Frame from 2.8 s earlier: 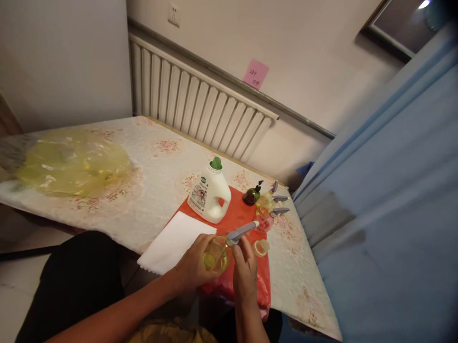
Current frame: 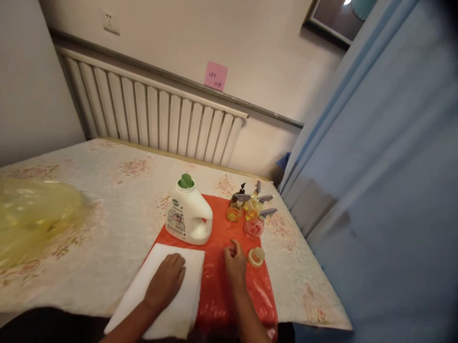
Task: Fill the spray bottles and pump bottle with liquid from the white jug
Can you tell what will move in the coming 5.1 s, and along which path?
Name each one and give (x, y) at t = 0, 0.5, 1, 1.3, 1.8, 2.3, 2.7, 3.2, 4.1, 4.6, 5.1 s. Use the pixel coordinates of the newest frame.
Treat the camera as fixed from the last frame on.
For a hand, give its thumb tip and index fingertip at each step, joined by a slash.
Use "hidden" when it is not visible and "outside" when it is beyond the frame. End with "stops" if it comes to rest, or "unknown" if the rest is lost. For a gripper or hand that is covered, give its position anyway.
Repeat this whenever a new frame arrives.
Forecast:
clear yellow spray bottle: (233, 212) (233, 212) (233, 212) (233, 212) (235, 213) (232, 212) (233, 228) (211, 300) (211, 313) stops
grey trigger spray head: (242, 197) (242, 197) (242, 197) (242, 197) (242, 198) (238, 197) (245, 205) (219, 260) (216, 270) (210, 257) (196, 252)
left hand: (183, 267)/(186, 266) (211, 274)/(216, 245) (211, 269)/(215, 249) (210, 269)/(214, 248) (184, 267)/(187, 262) (183, 271)/(186, 265) (185, 264)/(188, 265) (223, 281)/(229, 258) (222, 298)/(225, 284) (219, 287)/(222, 272) (202, 276)/(205, 261)
right hand: (229, 248)/(231, 239) (244, 276)/(252, 251) (245, 281)/(251, 253) (242, 277)/(250, 250) (229, 219)/(244, 212) (228, 210)/(236, 207) (230, 230)/(241, 218) (210, 313)/(214, 269) (208, 329)/(211, 281) (210, 332)/(213, 280) (210, 333)/(213, 280)

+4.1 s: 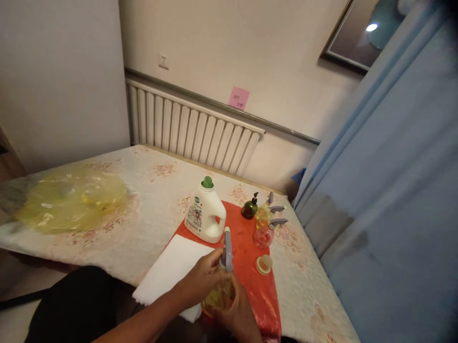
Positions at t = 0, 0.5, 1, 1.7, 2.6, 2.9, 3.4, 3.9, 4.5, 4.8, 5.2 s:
clear yellow spray bottle: (218, 296) (216, 298) (215, 296) (233, 224) (222, 184) (222, 183) (222, 182) (222, 181) (219, 178) (216, 178) (215, 177)
grey trigger spray head: (228, 251) (221, 239) (208, 230) (166, 208) (159, 208) stops
left hand: (230, 275)/(234, 265) (229, 262)/(232, 253) (218, 247)/(220, 239) (177, 221)/(182, 216) (170, 223)/(176, 218) unknown
right hand: (215, 308)/(221, 269) (216, 312)/(222, 270) (216, 313)/(222, 270) (233, 236)/(241, 213) (229, 192)/(225, 175) (231, 191)/(224, 174) (232, 188)/(223, 173) (233, 186)/(223, 171) (229, 180)/(219, 168) (228, 179)/(216, 168) (225, 178)/(214, 168)

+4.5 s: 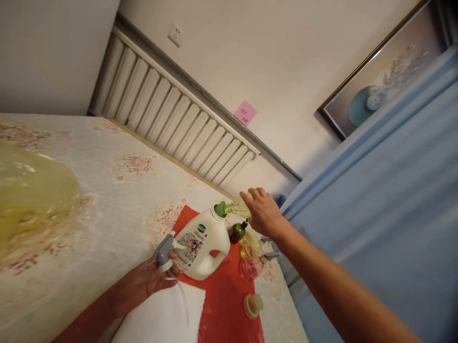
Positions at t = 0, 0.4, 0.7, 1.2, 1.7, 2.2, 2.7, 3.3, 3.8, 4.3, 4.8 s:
clear yellow spray bottle: (241, 208) (239, 207) (239, 207) (237, 208) (239, 210) (240, 217) (243, 290) (244, 319) (244, 324) (237, 329) (233, 335)
grey trigger spray head: (166, 251) (166, 250) (167, 251) (167, 249) (166, 251) (156, 262) (170, 244) (223, 265) (225, 263) (244, 290) (238, 287)
left hand: (164, 268)/(174, 253) (166, 267)/(175, 254) (166, 264)/(176, 254) (165, 262)/(176, 255) (166, 263)/(176, 257) (159, 271)/(166, 267) (180, 256)/(181, 258) (234, 284)/(230, 271) (240, 283)/(233, 267) (262, 317)/(249, 286) (253, 315)/(244, 288)
right hand: (253, 213)/(241, 194) (253, 212)/(239, 194) (251, 210)/(237, 194) (249, 209)/(236, 195) (250, 216)/(238, 197) (247, 227)/(245, 204) (242, 305)/(247, 270) (244, 333)/(249, 295) (247, 342)/(251, 298) outside/(244, 300) outside/(240, 304)

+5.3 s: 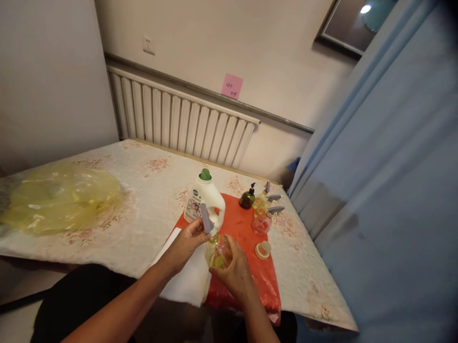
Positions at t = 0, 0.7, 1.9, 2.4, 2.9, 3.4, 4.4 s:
grey trigger spray head: (207, 219) (207, 223) (221, 220) (223, 225) (224, 223) (223, 227) (224, 233)
left hand: (215, 233)/(217, 221) (212, 235)/(217, 229) (220, 233)/(221, 221) (223, 238)/(226, 225) (226, 234)/(226, 221) (226, 234)/(226, 226) (231, 242)/(229, 234)

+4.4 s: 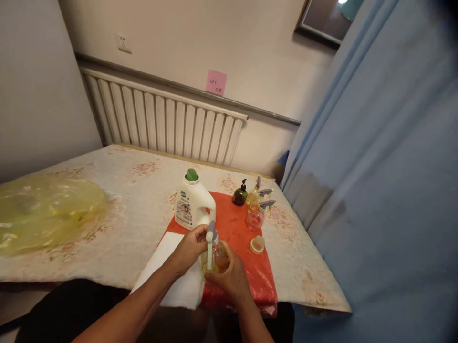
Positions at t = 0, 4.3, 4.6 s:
clear yellow spray bottle: (215, 260) (194, 186) hidden
grey trigger spray head: (211, 234) (194, 176) (194, 176)
black pump head with tube: (243, 184) (236, 174) (239, 172)
right hand: (209, 275)/(216, 240) (228, 191)/(238, 190) (228, 194)/(241, 191)

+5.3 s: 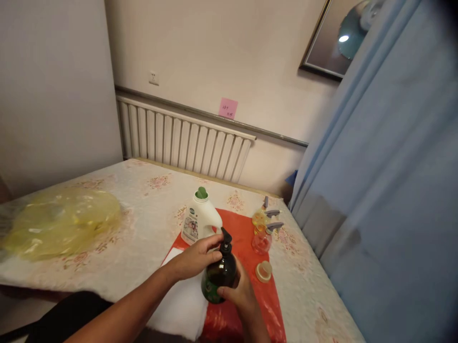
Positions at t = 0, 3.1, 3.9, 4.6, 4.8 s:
dark green round bottle: (220, 277) hidden (220, 272) (223, 205) (221, 200)
black pump head with tube: (226, 241) (207, 233) (165, 216) (174, 240) (174, 238)
left hand: (223, 255)/(233, 241) (206, 234)/(212, 229) (168, 216)/(172, 213) (173, 239)/(180, 239) (172, 237)/(179, 236)

